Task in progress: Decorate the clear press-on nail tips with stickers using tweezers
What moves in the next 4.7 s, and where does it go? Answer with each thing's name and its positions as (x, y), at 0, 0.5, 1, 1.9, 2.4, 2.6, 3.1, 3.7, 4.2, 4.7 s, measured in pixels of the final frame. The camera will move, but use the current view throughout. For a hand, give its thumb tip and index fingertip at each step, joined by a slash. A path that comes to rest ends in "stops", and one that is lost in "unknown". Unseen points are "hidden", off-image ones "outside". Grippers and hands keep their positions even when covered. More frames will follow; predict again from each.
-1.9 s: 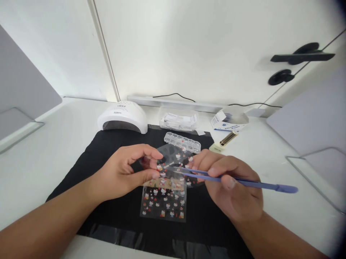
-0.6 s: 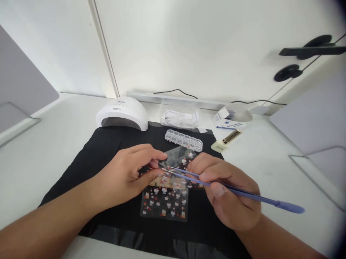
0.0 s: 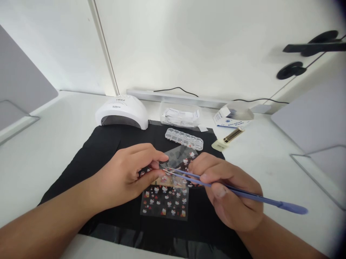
blue tweezers: (237, 192) (237, 191) (243, 193) (247, 193) (246, 190) stops
clear cartoon sticker sheet: (178, 163) (178, 163) (176, 162) (173, 157) (174, 154) (174, 154) (176, 153) (179, 151) stops
left hand: (159, 167)/(167, 160) (161, 168)/(168, 161) (157, 163)/(163, 155) (155, 163)/(158, 147) (159, 172)/(165, 152) (159, 173)/(166, 153) (159, 173)/(165, 153) (160, 174)/(165, 154) (161, 175)/(167, 149) (161, 175)/(167, 151)
right hand: (214, 184)/(202, 182) (215, 187)/(203, 183) (222, 187)/(209, 183) (222, 183)/(209, 177) (227, 177)/(214, 173) (226, 177)/(214, 173) (227, 175)/(214, 173) (228, 173)/(216, 170) stops

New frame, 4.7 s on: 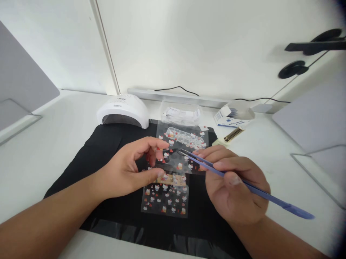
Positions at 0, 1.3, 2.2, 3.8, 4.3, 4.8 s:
blue tweezers: (246, 186) (249, 177) (252, 181) (233, 187) (229, 192) (235, 180)
clear cartoon sticker sheet: (182, 148) (190, 143) (191, 145) (186, 147) (183, 148) (162, 141)
clear cartoon sticker sheet: (165, 194) (165, 191) (142, 142) stops
left hand: (162, 172)/(168, 149) (155, 176)/(154, 174) (141, 135)/(143, 122) (161, 165)/(168, 145) (161, 163)/(166, 154) (148, 142)/(151, 140)
right hand: (227, 171)/(217, 168) (230, 160)/(219, 161) (231, 162)/(221, 161) (220, 180)/(206, 172) (211, 189)/(199, 183) (215, 171)/(205, 165)

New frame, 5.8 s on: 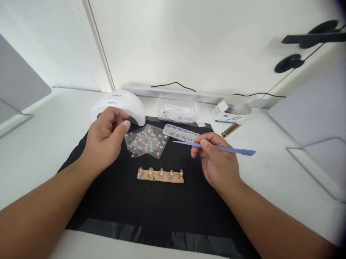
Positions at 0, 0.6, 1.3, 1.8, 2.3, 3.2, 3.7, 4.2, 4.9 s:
blue tweezers: (215, 147) (223, 144) (230, 143) (222, 147) (218, 147) (202, 149) (201, 148) (208, 148) (204, 155)
clear cartoon sticker sheet: (150, 142) (154, 142) (150, 145) (162, 157) stops
clear cartoon sticker sheet: (137, 140) (143, 134) (142, 135) (139, 132) stops
clear rhinestone compartment box: (181, 134) (181, 134) (181, 134) (184, 134) (175, 142) (172, 150) (173, 152) stops
left hand: (127, 123)/(127, 120) (154, 153)/(157, 134) (148, 145)/(149, 130) (171, 137)/(177, 126) (161, 148)/(165, 137) (165, 156)/(164, 154) (166, 152)/(168, 153) (165, 145)/(168, 148) (164, 149)/(167, 152)
right hand: (199, 139)/(196, 141) (211, 132)/(204, 134) (217, 131)/(210, 130) (211, 132)/(204, 128) (205, 138)/(195, 135) (193, 145)/(181, 141) (193, 141)/(180, 138) (200, 142)/(187, 144) (187, 151)/(185, 159)

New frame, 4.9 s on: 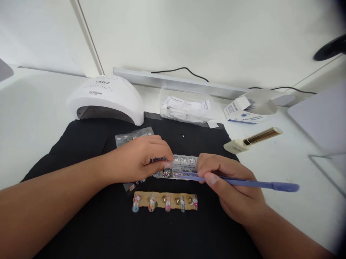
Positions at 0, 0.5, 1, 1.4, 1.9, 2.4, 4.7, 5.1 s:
blue tweezers: (235, 182) (240, 197) (225, 214) (228, 212) (228, 219) (229, 218) (193, 222) (192, 220)
clear rhinestone compartment box: (178, 167) (179, 168) (182, 171) (182, 172) stops
left hand: (170, 163)/(173, 165) (171, 165)/(173, 167) (173, 170)/(176, 172) (175, 171)/(175, 173) (178, 173)/(175, 176) (178, 173)/(175, 176) (164, 210)/(168, 194) (163, 218)/(167, 197)
right hand: (204, 171)/(202, 183) (198, 179)/(201, 191) (193, 186)/(191, 198) (195, 185)/(194, 202) (194, 188)/(193, 207) (193, 187)/(191, 201) (209, 229)/(203, 238) (205, 232)/(202, 242)

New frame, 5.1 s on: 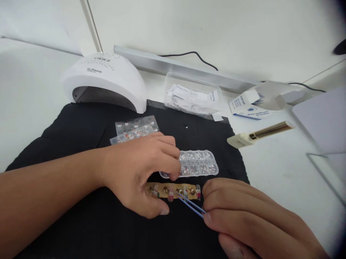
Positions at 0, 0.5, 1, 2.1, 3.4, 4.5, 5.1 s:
blue tweezers: (199, 210) (199, 209) (199, 210) (275, 201) (280, 201) stops
left hand: (165, 207)/(170, 186) (165, 205)/(169, 195) (167, 208)/(164, 200) (165, 209)/(161, 200) (169, 208)/(166, 203) (167, 205)/(162, 204) (171, 202)/(163, 204)
right hand: (213, 223)/(209, 232) (215, 212)/(209, 227) (213, 217)/(209, 229) (240, 178)/(221, 178) (240, 176)/(224, 177) stops

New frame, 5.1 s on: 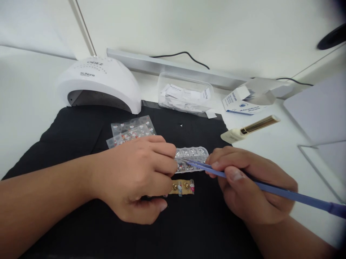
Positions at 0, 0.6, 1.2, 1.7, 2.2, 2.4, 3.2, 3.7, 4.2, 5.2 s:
blue tweezers: (261, 186) (262, 187) (269, 193) (263, 193) (263, 187) (263, 187) (251, 181) (245, 184) (237, 181) (238, 182)
left hand: (165, 196)/(158, 199) (164, 195)/(164, 197) (160, 167)/(167, 169) (161, 163)/(170, 160) (166, 161)/(169, 159) (169, 163)/(170, 158) (168, 158)/(169, 161) (168, 157)/(167, 162) stops
right hand: (226, 166)/(214, 170) (224, 166)/(212, 170) (225, 175)/(214, 182) (218, 179)/(210, 190) (212, 174)/(208, 181) (213, 175)/(211, 183) (204, 167)/(204, 180) (199, 167)/(198, 180) (197, 165)/(194, 179) (197, 166)/(194, 179)

